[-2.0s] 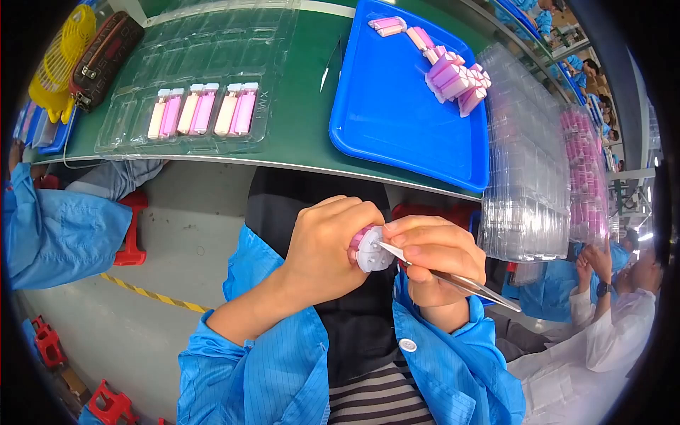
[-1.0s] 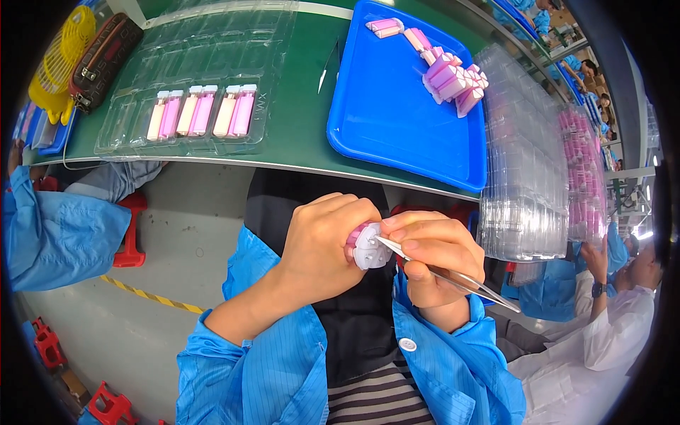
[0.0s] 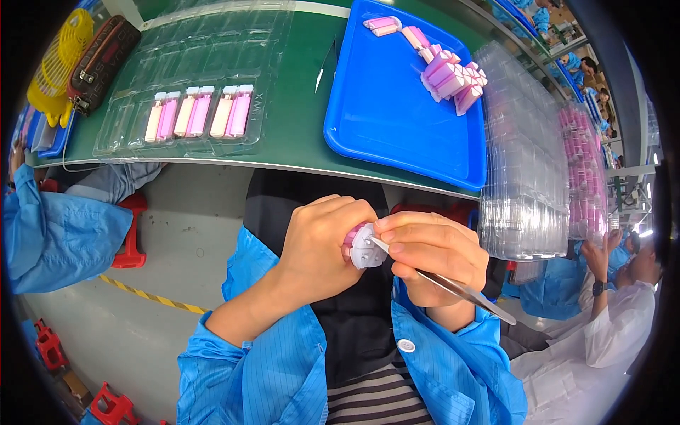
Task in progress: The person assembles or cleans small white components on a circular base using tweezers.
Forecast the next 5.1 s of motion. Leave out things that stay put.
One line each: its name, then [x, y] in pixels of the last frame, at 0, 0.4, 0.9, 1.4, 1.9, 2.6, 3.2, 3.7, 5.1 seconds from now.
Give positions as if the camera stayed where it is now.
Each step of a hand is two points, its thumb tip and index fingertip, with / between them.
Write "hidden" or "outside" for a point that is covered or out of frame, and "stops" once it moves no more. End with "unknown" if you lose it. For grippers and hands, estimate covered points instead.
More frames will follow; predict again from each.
metal tweezers with white tips: [442, 280] [447, 278] [458, 251] [454, 254] [447, 250] [442, 242] [439, 254] [441, 234] [466, 251]
pink and cream stick bundle with round white base: [363, 245] [362, 246] [356, 241] [357, 247] [359, 241] [360, 240] [357, 238] [356, 236] [339, 235]
left hand: [374, 243]/[370, 230] [369, 240]/[368, 228] [377, 250]/[373, 230] [375, 242]/[370, 229] [374, 240]/[366, 226] [374, 238]/[367, 225] [369, 239]/[364, 225] [370, 234]/[363, 218] [375, 216]/[359, 210]
right hand: [375, 269]/[391, 247] [370, 259]/[391, 241] [392, 246]/[400, 225] [390, 262]/[398, 235] [378, 251]/[387, 230] [381, 242]/[386, 226] [368, 249]/[379, 234] [372, 240]/[383, 223] [398, 278]/[408, 216]

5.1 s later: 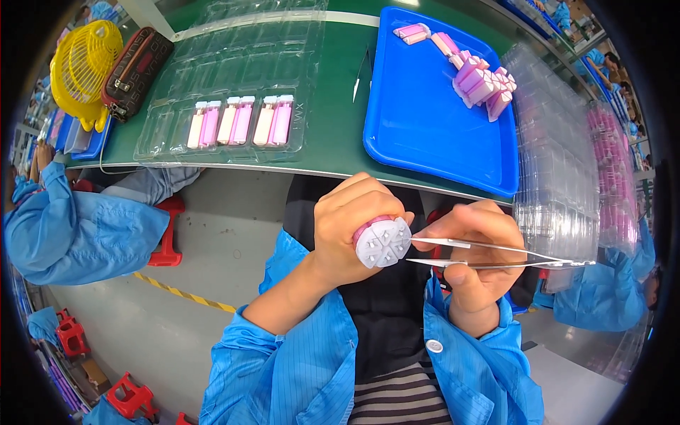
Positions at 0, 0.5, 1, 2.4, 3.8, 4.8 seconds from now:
metal tweezers with white tips: [497, 256] [474, 262] [476, 250] [466, 231] [468, 238] [479, 217]
pink and cream stick bundle with round white base: [379, 240] [384, 239] [386, 238] hidden [373, 234] [373, 228]
right hand: [434, 281]/[444, 223] [406, 259]/[420, 235] [410, 247]/[421, 230] [411, 225]/[416, 213] [407, 224]/[415, 214] [425, 216]/[426, 205]

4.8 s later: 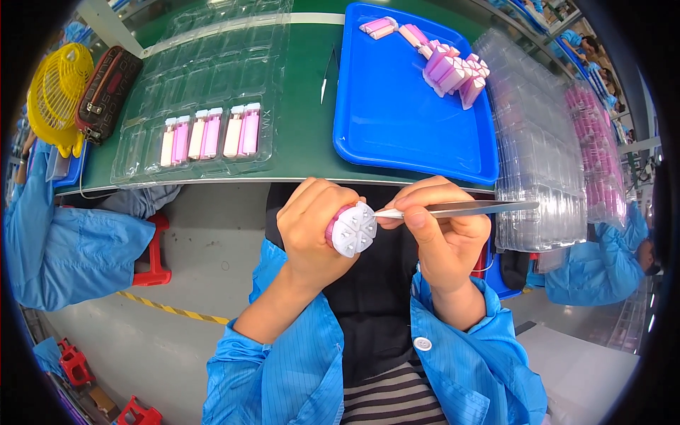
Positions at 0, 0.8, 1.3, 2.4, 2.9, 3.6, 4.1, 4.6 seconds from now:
metal tweezers with white tips: [457, 209] [451, 215] [454, 227] [488, 184] [475, 170] [462, 168] [443, 164] [466, 110]
pink and cream stick bundle with round white base: [351, 228] [346, 230] [347, 233] [219, 172] [132, 122] [137, 129] stops
left hand: [365, 201]/[355, 203] [365, 206]/[352, 201] [366, 209]/[353, 202] [268, 161]/[247, 151] [182, 127]/[143, 132] [149, 137]/[130, 125] [153, 144]/[133, 108] [426, 101]/[423, 61]
right hand: [399, 214]/[399, 202] [405, 216]/[401, 206] [397, 222]/[398, 217] [458, 176]/[455, 162] [444, 163]/[444, 152] [422, 163]/[432, 150] [406, 172]/[414, 165] [447, 118]/[455, 109]

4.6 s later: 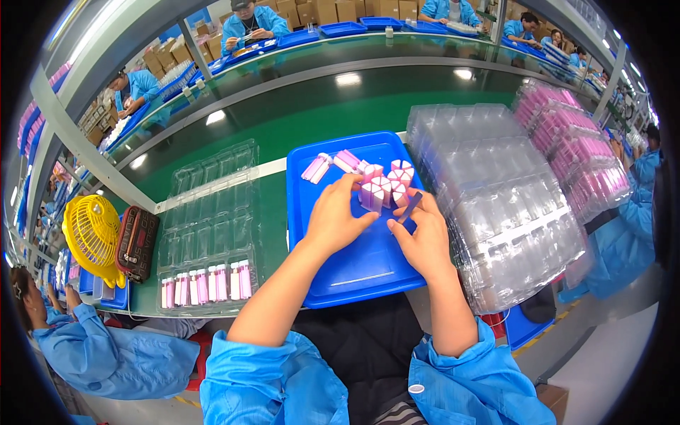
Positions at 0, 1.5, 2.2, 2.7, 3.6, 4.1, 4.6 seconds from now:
metal tweezers with white tips: [409, 208] [401, 216] [390, 223] [379, 238] [398, 274] [354, 325] [355, 326]
pink and cream stick bundle with round white base: [374, 193] [357, 249] [363, 248] [341, 271] [307, 331] [318, 343] [313, 344]
left hand: [374, 215]/[361, 181] [356, 262]/[360, 232] [371, 275]/[368, 232] [362, 277]/[334, 251] [348, 327]/[327, 317] [355, 358]/[342, 339] [349, 356]/[336, 341]
right hand: [393, 224]/[399, 211] [387, 233]/[376, 231] [380, 240]/[372, 235] [375, 262]/[359, 252] [404, 262]/[385, 270] [328, 352]/[327, 333] [331, 351]/[327, 337]

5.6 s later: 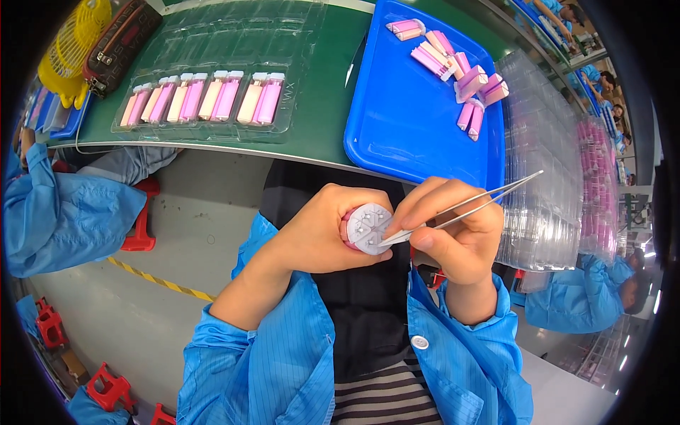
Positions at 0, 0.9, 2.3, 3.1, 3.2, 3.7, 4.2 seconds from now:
metal tweezers with white tips: [461, 209] [456, 222] [461, 213] [464, 227] [463, 228] [461, 223] [457, 207]
pink and cream stick bundle with round white base: [368, 228] [368, 229] [370, 235] [375, 243] [375, 244] [377, 248] [376, 241]
left hand: [390, 261]/[387, 235] [387, 263]/[386, 236] [388, 276]/[389, 245] [384, 290]/[395, 256] [385, 290]/[394, 257] [383, 295]/[397, 259] [383, 281]/[399, 248]
right hand: [408, 240]/[409, 219] [395, 256]/[400, 236] [416, 242]/[414, 227] [417, 263]/[413, 242] [417, 267]/[412, 244] [412, 261]/[412, 244] [412, 241]/[410, 231]

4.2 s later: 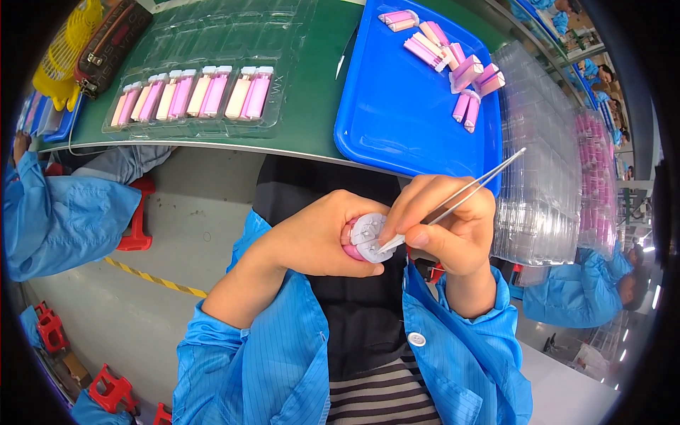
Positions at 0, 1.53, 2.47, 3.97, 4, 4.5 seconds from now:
metal tweezers with white tips: [453, 201] [466, 221] [459, 214] [456, 216] [456, 217] [460, 249]
left hand: [377, 277]/[393, 243] [379, 273]/[392, 242] [381, 276]/[394, 244] [379, 272]/[391, 241] [379, 273]/[392, 242] [380, 260]/[386, 233]
right hand: [405, 237]/[403, 226] [403, 251]/[405, 229] [407, 243]/[408, 227] [402, 237]/[402, 225] [404, 237]/[404, 225] [376, 253]/[387, 235]

